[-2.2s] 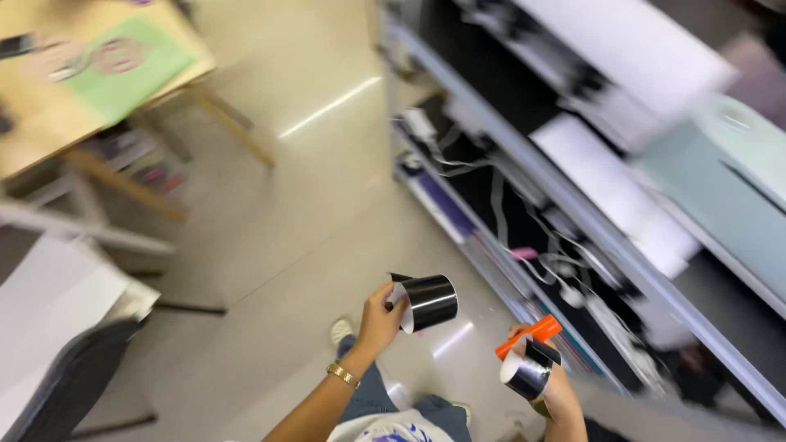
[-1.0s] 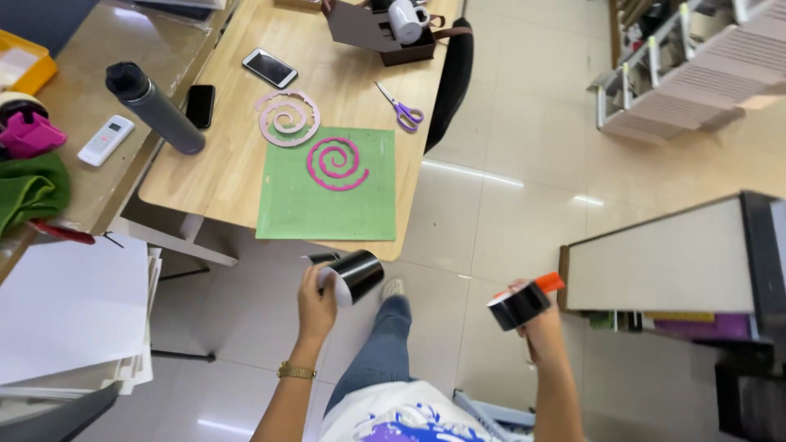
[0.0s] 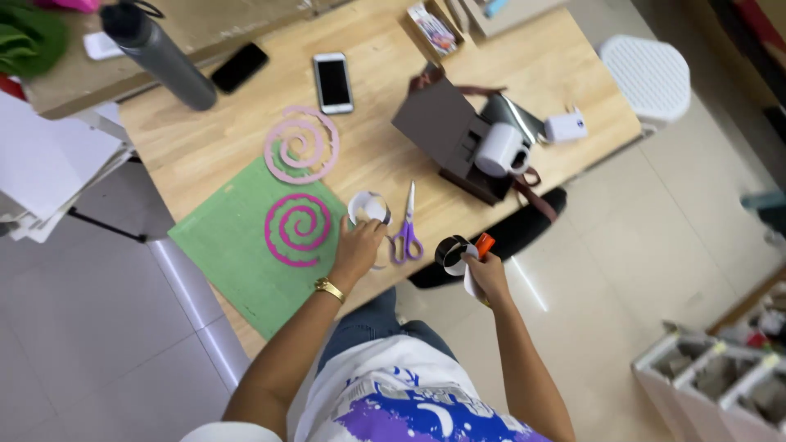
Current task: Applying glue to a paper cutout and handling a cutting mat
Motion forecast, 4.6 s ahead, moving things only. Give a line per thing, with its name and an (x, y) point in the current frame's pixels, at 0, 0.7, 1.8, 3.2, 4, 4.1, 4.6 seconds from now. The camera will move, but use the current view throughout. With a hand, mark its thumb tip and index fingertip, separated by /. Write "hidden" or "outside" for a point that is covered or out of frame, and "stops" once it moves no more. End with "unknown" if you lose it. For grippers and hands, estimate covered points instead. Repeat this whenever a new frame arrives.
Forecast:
wide black vinyl roll: (379, 253) (393, 189) (435, 158) (448, 114) (474, 80) (474, 77) (479, 82)
curled black vinyl strip with white backing: (367, 209) (374, 174) stops
narrow black vinyl roll: (454, 254) (425, 191) stops
orange scraper tool: (483, 246) (444, 204) (453, 199) stops
small white paper piece: (473, 281) (449, 228) (425, 231) stops
left hand: (376, 235)/(383, 230) (379, 207)/(368, 184) (422, 201)/(395, 178) (415, 148)/(414, 142) (418, 129)/(431, 137) (426, 136)/(432, 140) (429, 151)/(435, 135)
right hand: (460, 255)/(470, 256) (445, 186)/(459, 192) (452, 195)/(450, 175) (455, 180)/(451, 169) (462, 179)/(436, 173) (474, 166)/(441, 171) (457, 172)/(446, 172)

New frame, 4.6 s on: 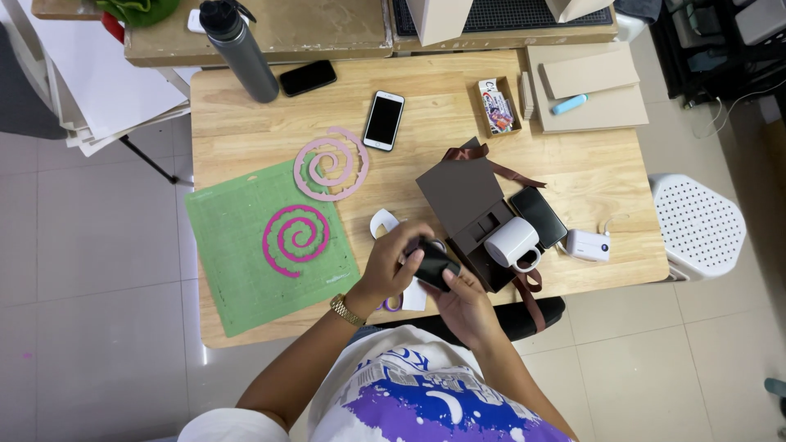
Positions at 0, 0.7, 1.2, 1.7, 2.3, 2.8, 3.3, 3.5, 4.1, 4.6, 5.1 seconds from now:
wide black vinyl roll: (432, 264) (414, 252) (425, 249) (443, 288) (422, 293) (384, 266) stops
magenta paper spiral cutout: (296, 238) (296, 238) (296, 238) (296, 238) (296, 238) (289, 230) (278, 253) (275, 266) (415, 224) (544, 154) (522, 110)
left hand: (419, 248)/(433, 233) (435, 232)/(416, 224) (447, 234)/(443, 230) (443, 250)/(434, 252) (364, 265)/(352, 263) (296, 240)/(266, 222) (291, 235)/(286, 236) (311, 229)/(308, 227) (430, 212)/(428, 212) (527, 201)/(506, 178) (484, 158)/(483, 154)
right hand: (445, 269)/(434, 267) (414, 315)/(413, 272) (475, 313)/(433, 260) (446, 339)/(459, 295) (415, 299)/(418, 277) (401, 276)/(411, 259) (367, 273)/(373, 251) (341, 284)/(348, 250) (430, 246)/(426, 246) (534, 188)/(529, 187) (573, 96)/(592, 99)

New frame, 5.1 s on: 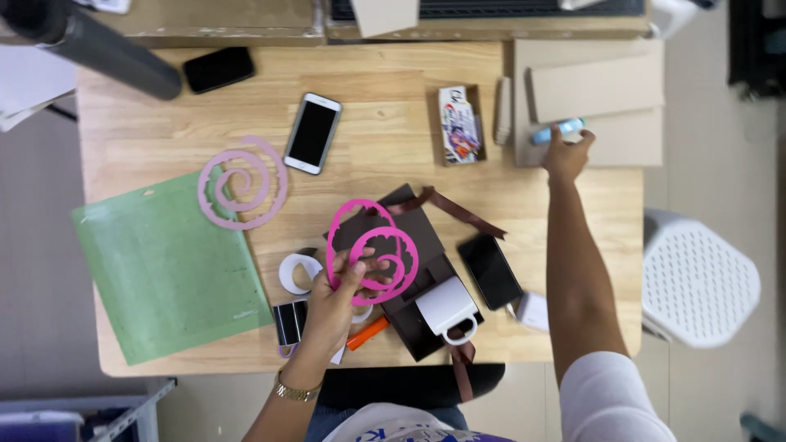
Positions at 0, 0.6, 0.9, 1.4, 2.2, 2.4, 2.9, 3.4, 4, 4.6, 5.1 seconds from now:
magenta paper spiral cutout: (373, 254) (274, 302) outside outside outside outside hidden hidden hidden hidden hidden
light blue glue pen with teal tip: (558, 130) (513, 231) (410, 358) outside outside outside outside outside outside outside outside
left hand: (365, 262)/(373, 247) (349, 281)/(343, 255) (325, 372)/(329, 340) outside outside outside outside outside outside outside outside
right hand: (558, 124)/(583, 129) (500, 223)/(498, 213) (355, 358)/(357, 340) outside outside outside outside outside outside outside outside

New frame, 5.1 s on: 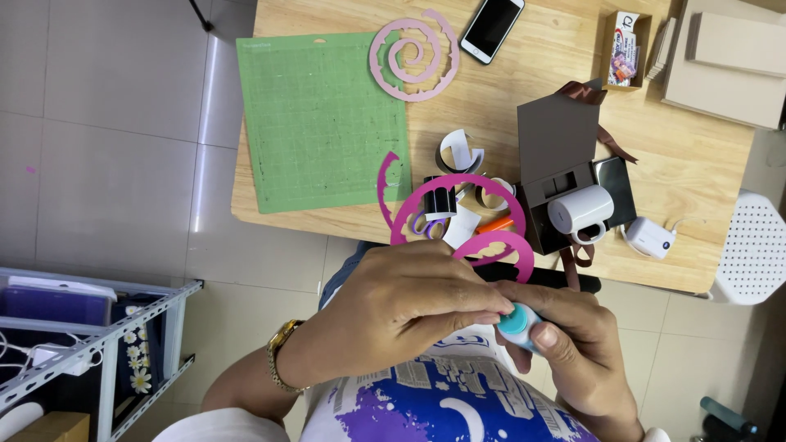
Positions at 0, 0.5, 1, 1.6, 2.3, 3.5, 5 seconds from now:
magenta paper spiral cutout: (467, 228) (469, 228) (468, 226) (475, 224) (471, 220) (463, 210) (614, 225)
light blue glue pen with teal tip: (521, 324) (514, 327) (507, 331) (504, 329) (501, 320) (527, 277) (465, 268)
left hand: (495, 319)/(509, 305) (485, 317)/(504, 311) (474, 317)/(499, 317) (467, 316)/(495, 316) (462, 298)/(486, 304) (491, 284)/(490, 255) (523, 293)/(502, 272)
right hand: (536, 328)/(489, 291) (527, 332)/(486, 292) (521, 341)/(484, 295) (512, 343)/(486, 289) (503, 335)/(486, 281) (529, 296)/(542, 247) (509, 276)/(504, 278)

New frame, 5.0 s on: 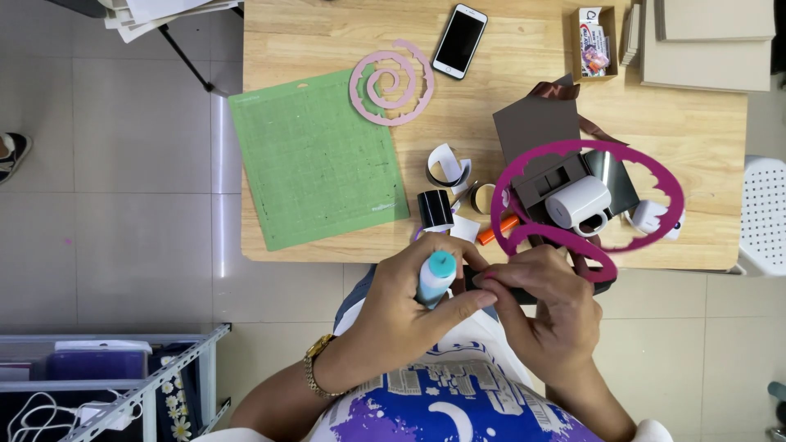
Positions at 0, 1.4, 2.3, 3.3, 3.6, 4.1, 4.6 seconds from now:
magenta paper spiral cutout: (577, 216) (543, 221) (529, 271) (531, 312) stops
light blue glue pen with teal tip: (435, 277) (467, 299) (491, 338) (485, 342) stops
left hand: (491, 294)/(469, 277) (486, 307)/(486, 306) (490, 346)/(499, 344) (487, 351)/(481, 345) (480, 349)/(482, 342) (477, 349)/(474, 342) (480, 351)/(479, 348)
right hand: (489, 279)/(484, 282) (526, 307)/(519, 306) (530, 335)/(521, 335) (522, 341)/(516, 339) stops

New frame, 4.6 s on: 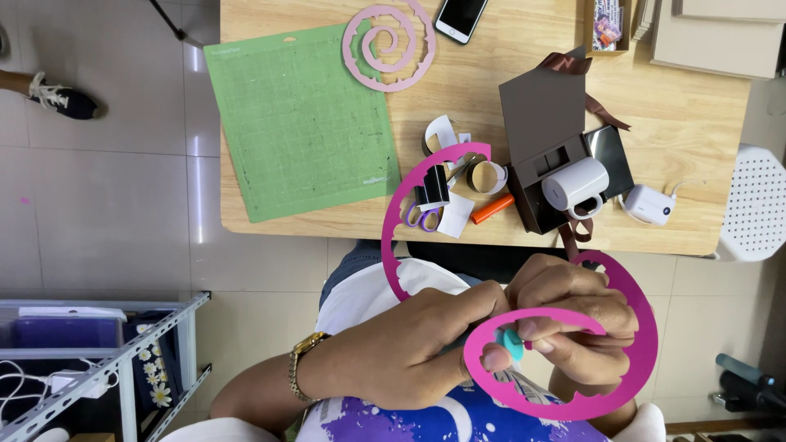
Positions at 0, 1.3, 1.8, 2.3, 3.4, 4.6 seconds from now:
magenta paper spiral cutout: (547, 304) (554, 312) (555, 311) (556, 316) (564, 327) (553, 314)
right hand: (537, 339)/(526, 334) (542, 345)/(527, 335) (535, 338)/(533, 332) (538, 341)/(533, 337) (558, 357)/(556, 353) (537, 348)/(525, 337)

